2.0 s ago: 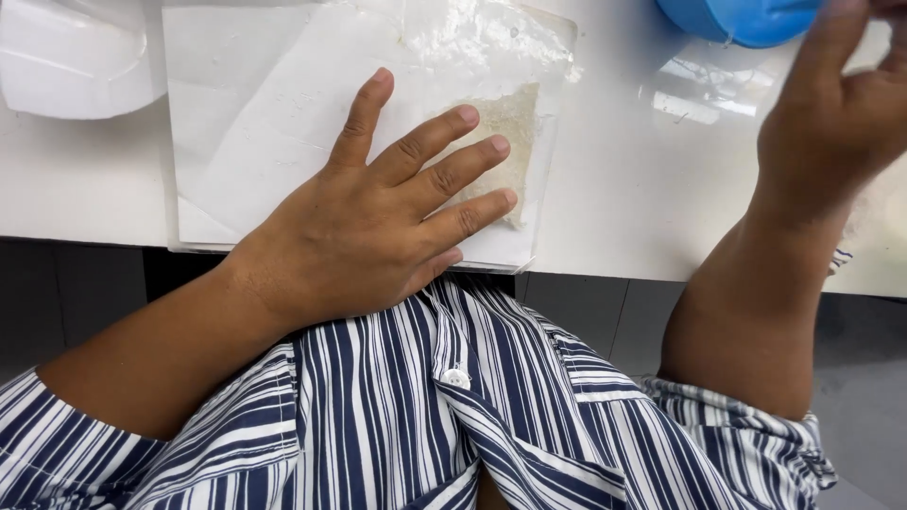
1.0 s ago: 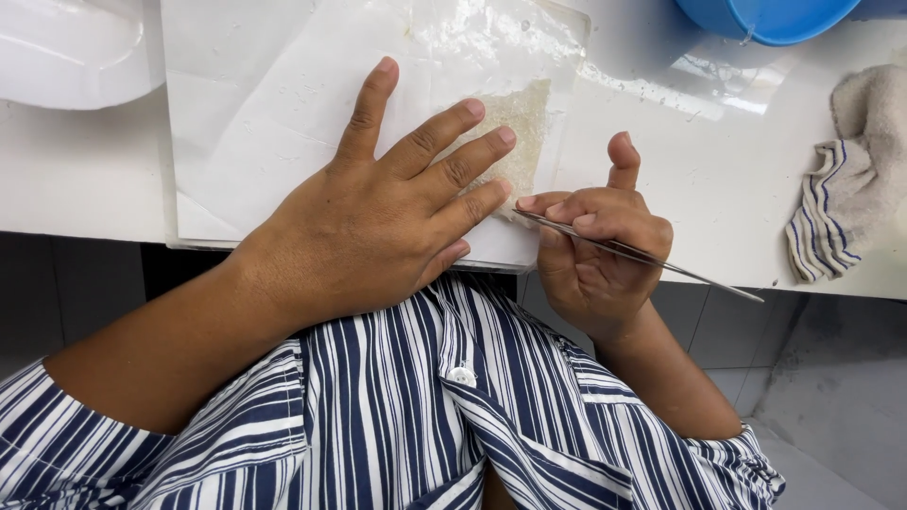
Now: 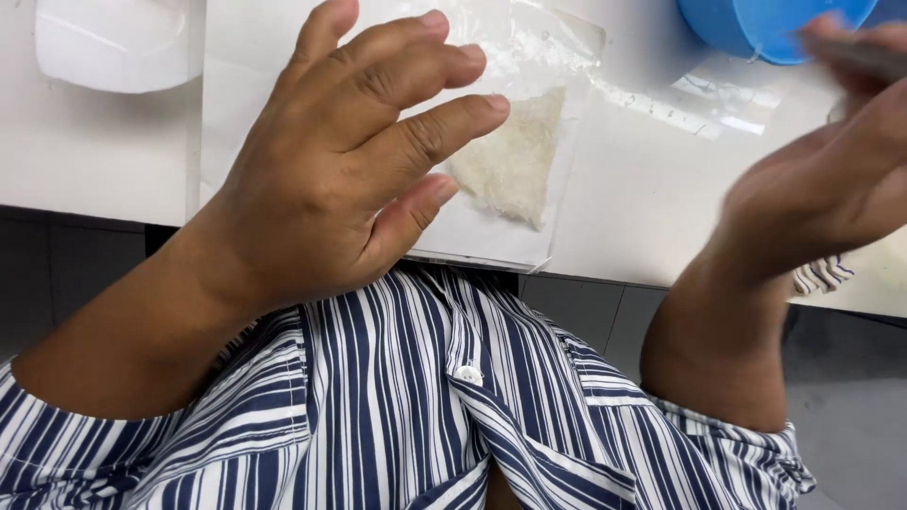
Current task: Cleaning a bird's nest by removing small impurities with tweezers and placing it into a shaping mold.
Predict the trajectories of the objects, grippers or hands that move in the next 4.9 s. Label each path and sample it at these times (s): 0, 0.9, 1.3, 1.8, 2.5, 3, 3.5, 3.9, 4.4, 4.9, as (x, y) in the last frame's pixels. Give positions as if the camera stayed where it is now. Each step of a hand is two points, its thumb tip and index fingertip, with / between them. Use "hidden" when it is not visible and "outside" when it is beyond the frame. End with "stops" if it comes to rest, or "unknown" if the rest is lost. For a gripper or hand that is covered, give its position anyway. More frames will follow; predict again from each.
metal tweezers: (642, 271) (599, 274) (609, 263) (607, 257) (652, 167) (580, 193) (569, 197) (725, 215) (740, 112) (599, 142)
left hand: (454, 172)/(495, 117) (457, 257)/(501, 191) (455, 256)/(499, 190) (456, 257)/(500, 191) (452, 190)/(466, 161) (447, 184)/(445, 189) (446, 181)/(443, 187) (446, 188)/(452, 180) (463, 169)/(480, 126) (466, 171)/(478, 134)

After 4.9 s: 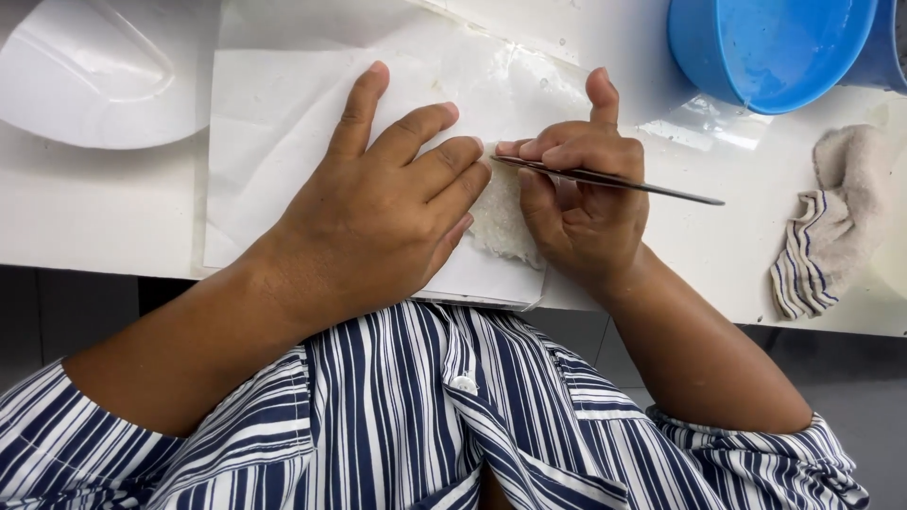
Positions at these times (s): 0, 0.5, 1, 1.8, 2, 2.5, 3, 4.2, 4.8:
metal tweezers: (607, 180) (608, 185) (632, 186) (598, 184) (597, 181) (602, 179) (598, 179) outside (642, 191)
left hand: (473, 201)/(485, 165) (474, 200)/(486, 165) (473, 200)/(483, 170) (476, 189)/(482, 164) (474, 188)/(483, 162) (475, 188)/(482, 163) (474, 191)/(483, 162) (478, 200)/(508, 147) (500, 227)/(510, 186)
right hand: (530, 161)/(560, 163) (531, 162)/(560, 168) (544, 163)/(581, 168) (523, 158)/(552, 165) (522, 159)/(553, 164) (528, 156)/(559, 159) (523, 157)/(552, 162) outside/(894, 40) (560, 177)/(597, 175)

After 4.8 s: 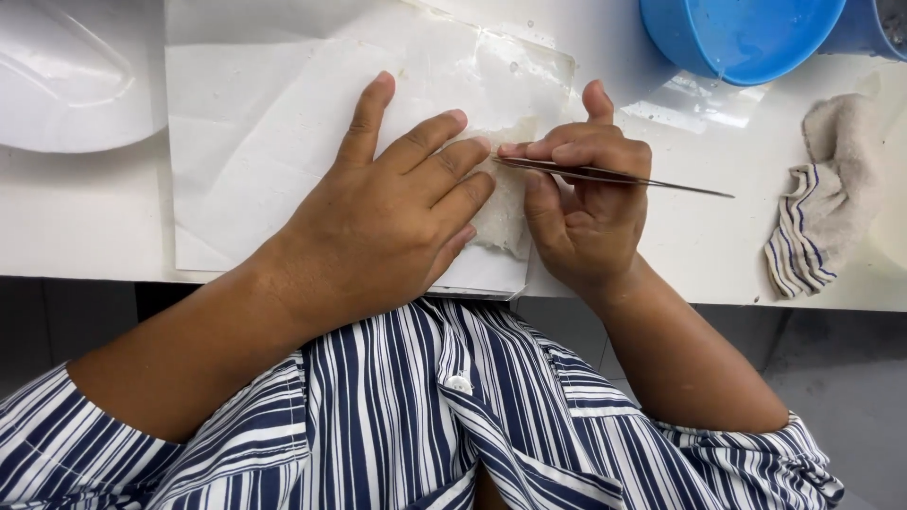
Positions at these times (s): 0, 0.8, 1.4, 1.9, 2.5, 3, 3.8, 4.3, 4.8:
metal tweezers: (614, 176) (618, 189) (622, 187) outside (630, 171) (592, 195) (644, 172) (640, 178) (654, 177)
left hand: (476, 222)/(484, 180) (474, 221)/(483, 181) (473, 221)/(483, 182) (463, 219)/(489, 177) (486, 228)/(489, 137) stops
right hand: (532, 167)/(566, 162) (535, 171)/(571, 173) (540, 171)/(569, 173) (873, 29)/(874, 6) (547, 168)/(583, 154) (530, 171)/(545, 172) (558, 172)/(596, 153) (552, 173)/(591, 154) (565, 168)/(598, 157)

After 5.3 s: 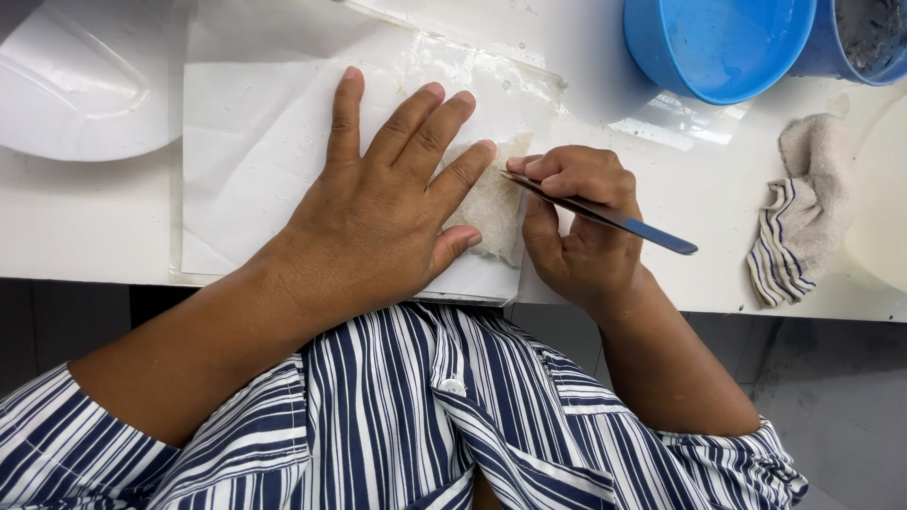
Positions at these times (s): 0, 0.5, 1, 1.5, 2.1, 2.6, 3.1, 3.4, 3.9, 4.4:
metal tweezers: (599, 213) (615, 206) (869, 108) (600, 174) (590, 178) (595, 179) (578, 179) (581, 178) (839, 14) (589, 236)
left hand: (484, 235)/(489, 145) (483, 234)/(489, 143) (478, 242)/(496, 154) (482, 246)/(506, 173) (482, 245)/(509, 171) (482, 247)/(508, 172) (482, 245)/(502, 169) (482, 245)/(501, 169) (479, 215)/(503, 120) (428, 239)/(438, 217)
right hand: (536, 188)/(554, 184) (543, 190)/(569, 188) (838, 93)/(837, 83) (538, 171)/(559, 151) (532, 171)/(549, 156) (536, 169)/(554, 153) (515, 170)/(541, 155) (512, 167)/(535, 154) (830, 29)/(812, 14) (531, 211)/(553, 215)

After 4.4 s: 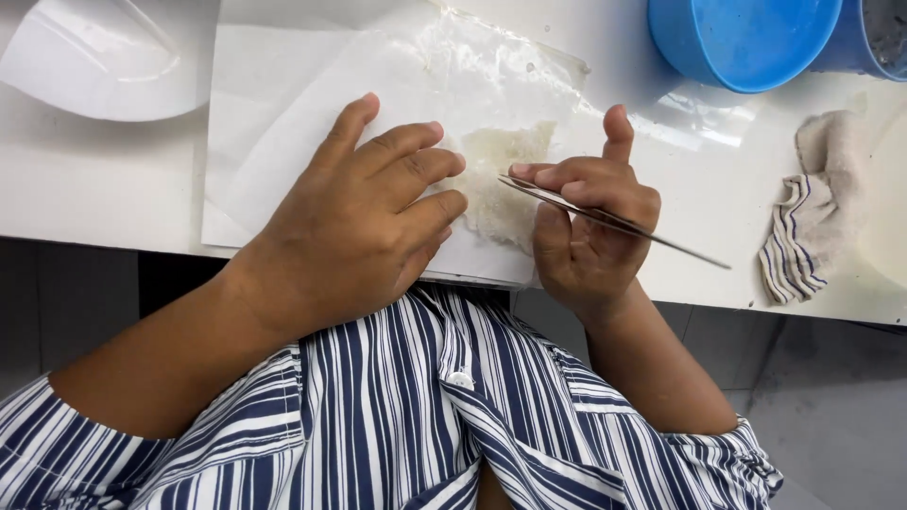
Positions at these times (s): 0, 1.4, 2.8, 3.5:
metal tweezers: (614, 221) (688, 189) (659, 161) (677, 205)
pale bird's nest piece: (503, 184) (503, 184) (503, 184) (483, 186)
white plastic-covered sheet: (390, 136) (390, 136) (390, 135) (416, 132)
left hand: (449, 224)/(460, 202) (470, 268)/(503, 192) (243, 243)/(212, 246) (385, 226)/(372, 227)
right hand: (553, 197)/(577, 200) (626, 172)/(650, 174) (671, 189)/(684, 171) (464, 230)/(509, 137)

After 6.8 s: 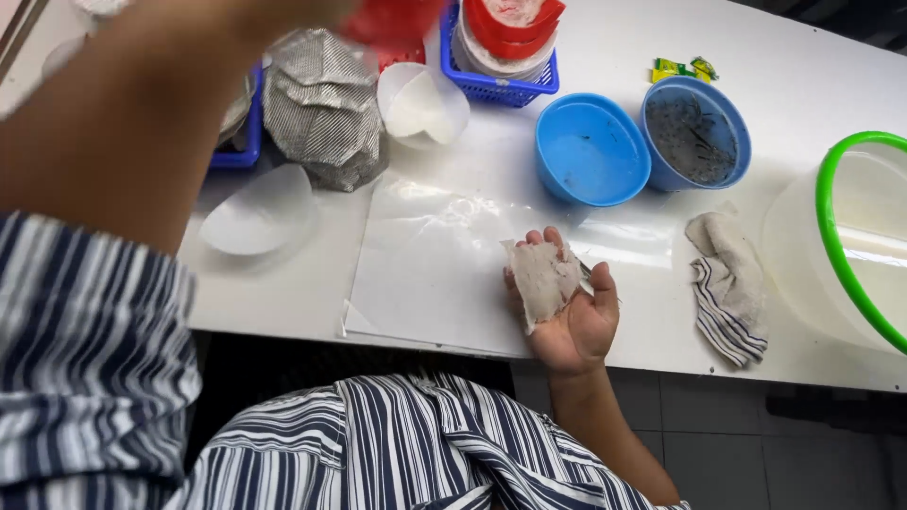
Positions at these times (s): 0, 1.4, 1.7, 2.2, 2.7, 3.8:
pale bird's nest piece: (543, 279) (495, 265) (485, 269) (478, 262) (456, 278) (432, 328)
red perforated mold: (393, 20) (356, 325) (367, 324) (392, 312) (408, 309) (428, 328)
left hand: (431, 69)/(478, 32) (343, 332)/(337, 276) (339, 350)/(343, 270) (373, 348)/(377, 260) (404, 346)/(402, 251) (409, 359)/(432, 268)
right hand: (602, 269)/(554, 232) (555, 243)/(501, 206) (540, 247)/(491, 209) (530, 239)/(484, 203) (486, 279)/(472, 217) (446, 282)/(446, 269)

